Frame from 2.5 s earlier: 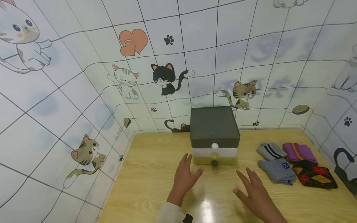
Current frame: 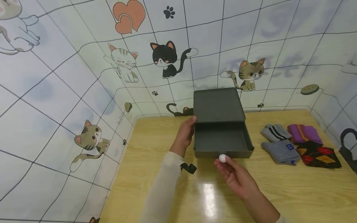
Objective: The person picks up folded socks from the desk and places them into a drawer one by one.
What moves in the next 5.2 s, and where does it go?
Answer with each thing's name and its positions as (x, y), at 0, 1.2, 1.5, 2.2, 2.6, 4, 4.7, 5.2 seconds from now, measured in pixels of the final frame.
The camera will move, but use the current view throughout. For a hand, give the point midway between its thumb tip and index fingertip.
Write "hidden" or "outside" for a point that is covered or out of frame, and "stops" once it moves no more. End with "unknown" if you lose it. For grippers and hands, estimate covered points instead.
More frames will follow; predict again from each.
blue-gray folded sock with lettering: (282, 152) (282, 152) (282, 152) (274, 147) (277, 147) (235, 127) (205, 140) (205, 142)
right hand: (227, 156) (232, 170) unknown

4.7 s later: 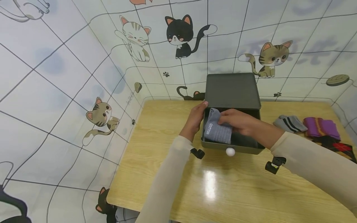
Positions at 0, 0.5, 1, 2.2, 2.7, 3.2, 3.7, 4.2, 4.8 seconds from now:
light gray folded sock with black stripes: (290, 124) (290, 124) (290, 124) (290, 124) (284, 122) (283, 122) (283, 120) (280, 121) (281, 129)
right hand: (219, 121) (216, 121) (217, 120) (291, 114) (291, 124) (285, 126) (288, 125) (290, 123) (292, 123)

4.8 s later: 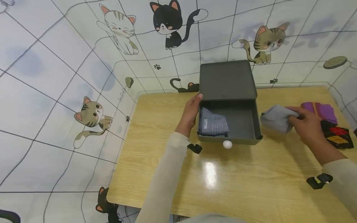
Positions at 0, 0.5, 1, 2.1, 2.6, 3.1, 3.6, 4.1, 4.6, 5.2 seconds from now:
light gray folded sock with black stripes: (278, 118) (281, 115) (269, 111) (236, 117) (236, 121) (232, 121) (238, 114) (241, 114) stops
right hand: (289, 112) (292, 106) (279, 101) (245, 107) (247, 112) (238, 119) (229, 129) (229, 148) (232, 142) (230, 138)

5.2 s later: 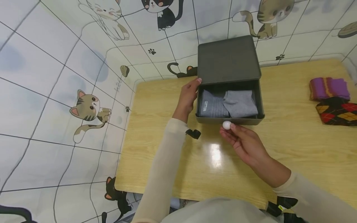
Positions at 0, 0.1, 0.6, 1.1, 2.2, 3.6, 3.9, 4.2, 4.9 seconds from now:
dark gray drawer with white knob: (229, 107) (228, 105) (230, 102) (229, 90) (229, 85) stops
white drawer with yellow knob: hidden hidden hidden (221, 99) (227, 96) (229, 109) stops
right hand: (232, 125) (230, 123) (232, 112) (231, 94) (235, 100) (229, 126) (230, 129) (230, 133) (310, 113)

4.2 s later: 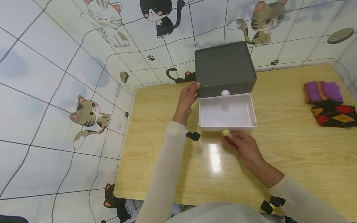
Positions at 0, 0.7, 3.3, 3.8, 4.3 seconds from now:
black, red and yellow argyle sock: (334, 114) (334, 114) hidden hidden (261, 109)
right hand: (229, 135) (305, 115) unknown

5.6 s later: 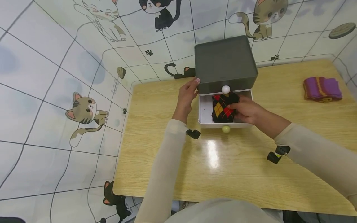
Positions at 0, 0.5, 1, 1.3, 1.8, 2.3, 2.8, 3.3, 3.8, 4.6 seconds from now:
white drawer with yellow knob: (225, 113) (225, 113) (225, 113) (225, 113) (225, 113) (225, 113) (227, 107) (227, 102) (226, 97) (225, 94)
right hand: (228, 102) (232, 97) (242, 100) (241, 111) (230, 138) (228, 132) (228, 125) (228, 111) (227, 103) (230, 101)

